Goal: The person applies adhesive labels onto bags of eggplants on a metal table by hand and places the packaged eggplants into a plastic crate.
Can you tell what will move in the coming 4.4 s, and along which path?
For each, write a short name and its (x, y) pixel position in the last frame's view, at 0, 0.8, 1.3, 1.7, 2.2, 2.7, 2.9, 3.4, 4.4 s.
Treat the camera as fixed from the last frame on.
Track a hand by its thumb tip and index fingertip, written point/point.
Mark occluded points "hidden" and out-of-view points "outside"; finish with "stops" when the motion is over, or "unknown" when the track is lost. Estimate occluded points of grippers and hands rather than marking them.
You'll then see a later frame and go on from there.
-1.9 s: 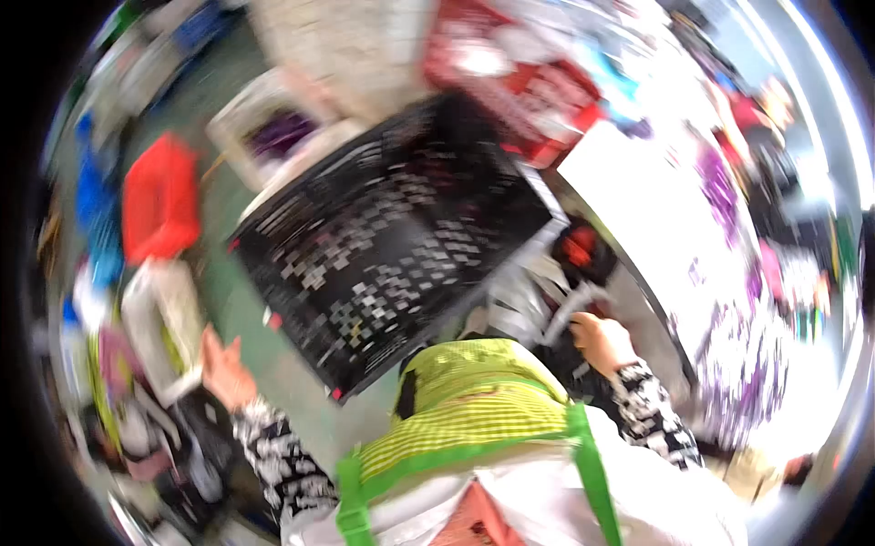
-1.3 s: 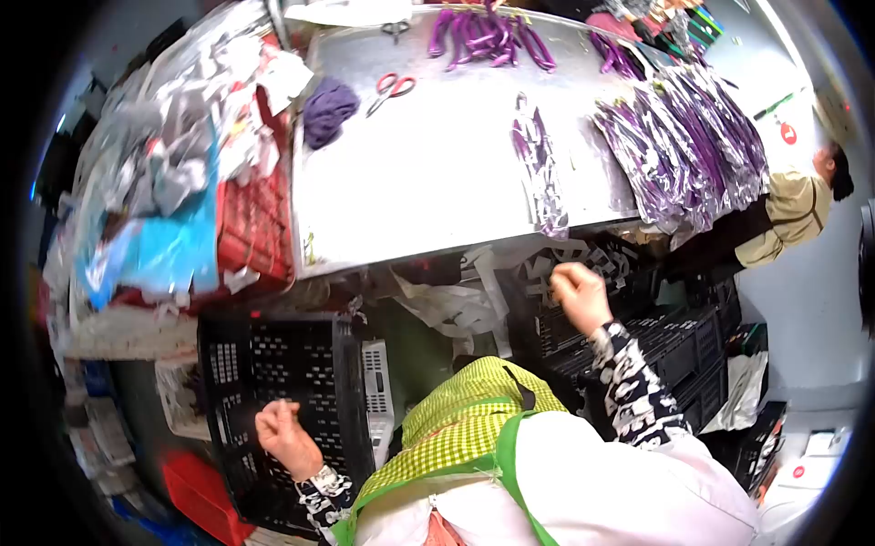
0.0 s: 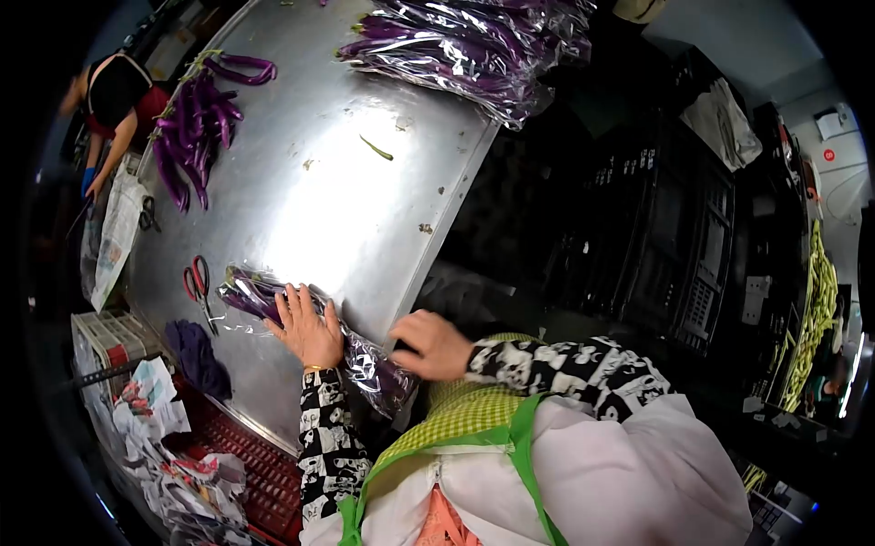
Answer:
strip of adhesive labels: hidden hidden hidden (484, 226) (451, 280) (389, 284) (443, 253) (443, 222) (416, 193)
bag of eggplants: (320, 341) (295, 317) (295, 317) (295, 317) (295, 317) (295, 317) (295, 317) (294, 374) (263, 376)
left hand: (325, 305)/(299, 287) (433, 219)/(402, 194) (429, 222)/(403, 194) (486, 248)/(455, 236) (451, 302)/(438, 255) (313, 300)/(305, 247) (339, 276)/(307, 264) (308, 352)/(281, 339) (336, 177)/(335, 141)
right hand: (399, 358)/(395, 337) (482, 209)/(485, 209) (458, 208)/(458, 208) (493, 291)/(493, 281) (500, 304)/(494, 297) (491, 283)/(472, 268) (496, 256)/(494, 228) (453, 260)/(472, 203) (466, 182)/(465, 186)

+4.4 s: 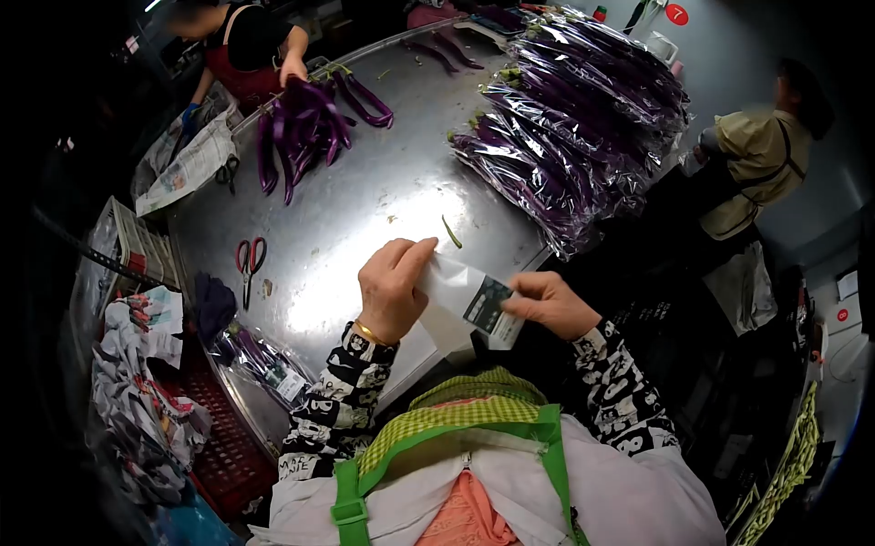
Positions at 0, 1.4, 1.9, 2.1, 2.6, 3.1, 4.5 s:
strip of adhesive labels: (469, 300) (516, 221) (515, 197) (516, 203) (496, 212) (410, 321) (330, 451)
pile of bagged eggplants: (574, 130) (581, 119) (572, 124) (572, 124) (553, 113) (475, 201) (432, 238)
left hand: (420, 263)/(432, 241) (509, 180)/(509, 184) (528, 174)/(526, 181) (524, 177)/(523, 180) (517, 191)/(518, 186) (443, 303)/(442, 292) (337, 435)/(331, 422)
right hand: (504, 307)/(501, 308) (644, 27)/(662, 41) (641, 75)/(642, 67) (644, 76)/(640, 66) (621, 69)/(635, 71) (556, 127)/(566, 135) (399, 201)/(387, 149)

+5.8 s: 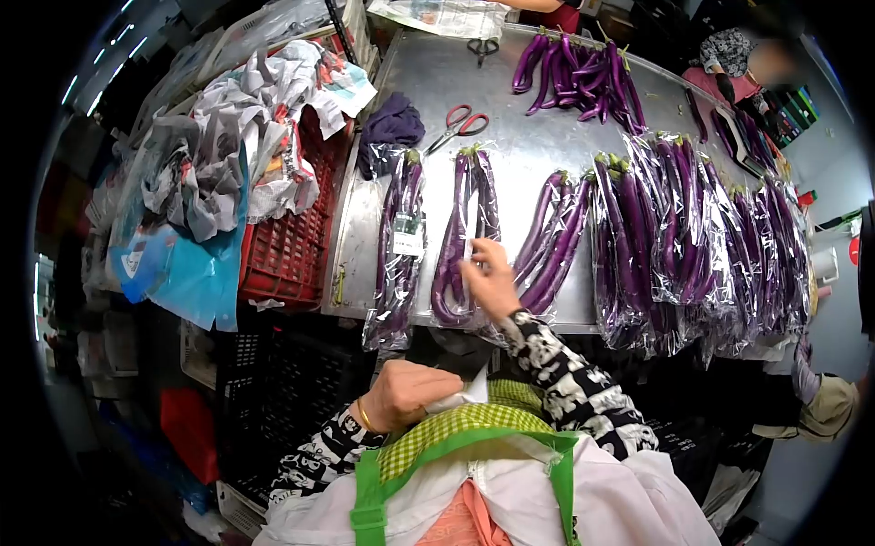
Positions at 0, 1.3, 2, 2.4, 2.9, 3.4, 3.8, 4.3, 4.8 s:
strip of adhesive labels: (462, 392) (493, 333) (475, 326) (475, 376) (493, 370) (531, 375) (522, 319) (537, 323) (528, 327)
bag of eggplants: (466, 238) (478, 231) (478, 231) (478, 236) (438, 237) stops
bag of eggplants: (552, 246) (552, 246) (552, 246) (552, 246) (570, 232) (524, 236) (525, 229) stops
green and white label: hidden (494, 332) (505, 317) (483, 229) (440, 227) stops
left hand: (448, 398)/(456, 384) (495, 329)/(501, 306) (482, 332)/(472, 336) (455, 373)/(447, 371) (485, 376)/(491, 358) (536, 365)/(533, 363) (527, 307)/(531, 304) (535, 307)/(534, 268) (537, 321)/(535, 310)
right hand: (464, 263)/(469, 240) (502, 328)/(500, 311) (502, 278)/(511, 277) (485, 211)/(502, 194) (501, 249)/(548, 212) (500, 276)/(529, 240) (519, 278)/(530, 261) (554, 317)/(556, 289) (543, 318)/(542, 307)

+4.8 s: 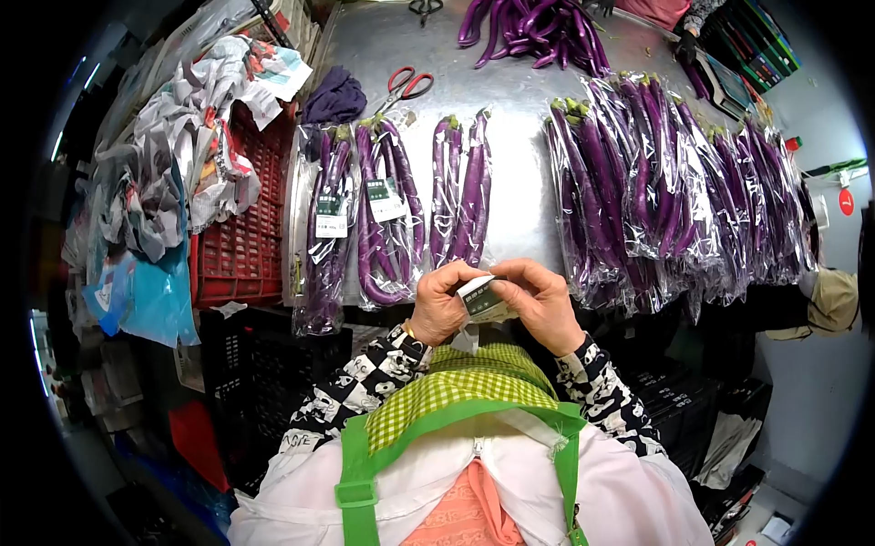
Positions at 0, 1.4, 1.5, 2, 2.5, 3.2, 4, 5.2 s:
strip of adhesive labels: (480, 300) (435, 295) (440, 269) (382, 249) (408, 296) (497, 274) (531, 374) (514, 318)
bag of eggplants: (327, 227) (327, 227) (327, 227) (321, 202) (325, 223) stops
bag of eggplants: (388, 212) (388, 212) (390, 191) (385, 201) (374, 210) stops
bag of eggplants: (461, 195) (458, 195) (451, 180) (455, 188) (464, 196) (438, 187) (436, 212) (436, 212)
bag of eggplants: (649, 168) (649, 168) (649, 168) (649, 168) (649, 168) (654, 169) (501, 226) (508, 219)
green and white label: (483, 299) (467, 203) (467, 203) (465, 201) (474, 208) (439, 200) stops
left hand: (490, 292)/(487, 280) (397, 273)/(391, 272) (391, 238)/(388, 236) (357, 241)/(352, 238) (377, 285)/(366, 284) (470, 238)/(468, 237) (524, 382)/(529, 372) (520, 305)/(520, 295)
right hand: (495, 289)/(493, 276) (470, 191)/(501, 148) (435, 183)/(458, 139) (386, 260)/(401, 213) (451, 267)/(474, 236) (672, 181)/(697, 193) (532, 242)/(539, 249) (532, 308)/(530, 295)

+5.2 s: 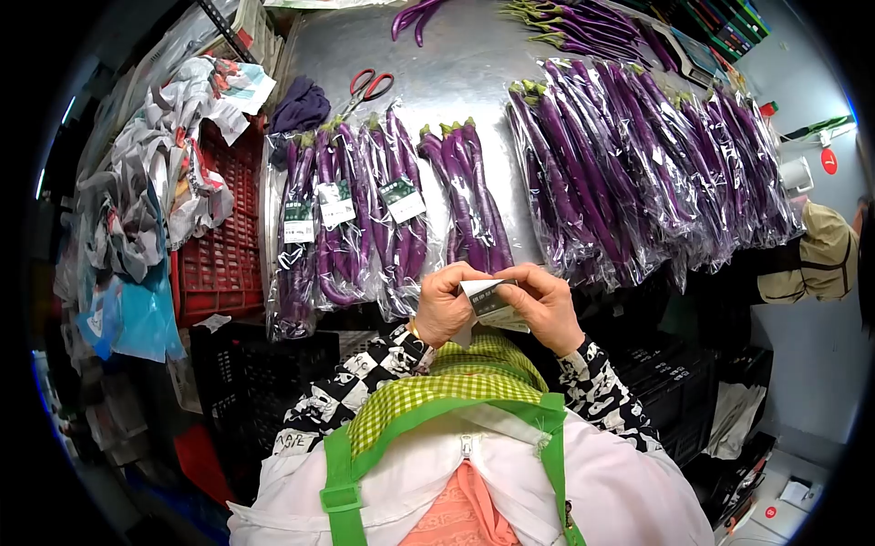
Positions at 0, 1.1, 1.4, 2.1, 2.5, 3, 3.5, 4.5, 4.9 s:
strip of adhesive labels: (485, 300) (471, 337) (505, 337) (507, 333) (519, 327) (519, 340) (490, 301) (475, 288) (458, 289)
bag of eggplants: (468, 202) (468, 210) (467, 209) (360, 196) stops
bag of eggplants: hidden hidden hidden (678, 166) (676, 164) (649, 114) (458, 193) (449, 184) (449, 184)
green and white label: (489, 298) (473, 208) (471, 208) (359, 191) stops
green and white label: hidden hidden hidden hidden hidden hidden (483, 297) (465, 279) (470, 277)
left hand: (490, 287)/(490, 277) (453, 339)/(437, 334) (484, 354)/(496, 331) (470, 336)/(470, 328) (491, 329)/(496, 323) (502, 348)/(511, 332) (488, 282)/(488, 282) (479, 273)/(476, 265) (462, 279)/(458, 283)
right hand: (501, 288)/(498, 276) (457, 212)/(502, 193) (456, 209)/(466, 213) (494, 134)/(525, 107) (683, 162)/(704, 171) (656, 116)/(663, 140) (487, 236)/(498, 224) (481, 270)/(479, 257) (476, 259)/(483, 251)

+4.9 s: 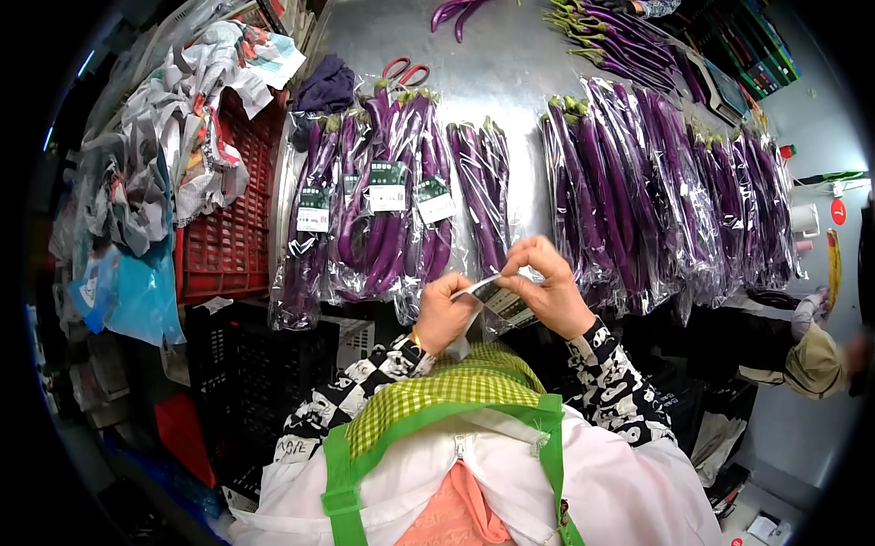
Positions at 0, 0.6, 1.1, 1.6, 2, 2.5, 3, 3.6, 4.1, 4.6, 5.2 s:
strip of adhesive labels: (479, 303) (487, 335) (457, 263) (409, 302) (388, 273) (500, 347) (552, 374) (529, 319) (515, 322) (495, 343) (530, 362)
bag of eggplants: (386, 191) (386, 191) (389, 179) (318, 212) (333, 197) (334, 224) stops
bag of eggplants: (483, 195) (487, 214) (480, 211) (511, 198) (392, 193) (406, 205) stops
bag of eggplants: hidden hidden hidden hidden (660, 195) (670, 191) (596, 182) (504, 214) (504, 214) (496, 221) (512, 223)
green and white label: (387, 187) (387, 187) (350, 214) (303, 250) (331, 212) (333, 225) stops
green and white label: (507, 303) (493, 215) (484, 217) (517, 204) (398, 204) (407, 206) stops
green and white label: hidden hidden hidden hidden hidden hidden hidden (546, 323) (535, 322) (501, 222) (512, 223)
left hand: (482, 292)/(477, 295) (462, 333)/(452, 330) (402, 203)/(381, 156) (341, 263)/(286, 217) (349, 232)/(315, 190) (504, 337)/(501, 334) (536, 395)/(541, 388) (527, 300)/(532, 290) (515, 303)/(513, 300) (467, 339)/(466, 336) (503, 358)/(522, 348)
right hand: (502, 277)/(511, 269) (485, 234)/(512, 219) (477, 217)/(478, 220) (508, 212)/(516, 211) (400, 216)/(422, 207) (659, 205)/(685, 200) (601, 215)/(617, 205) (563, 282)/(542, 271) (535, 299)/(533, 289) (486, 201)/(511, 177) (631, 218)/(659, 206)

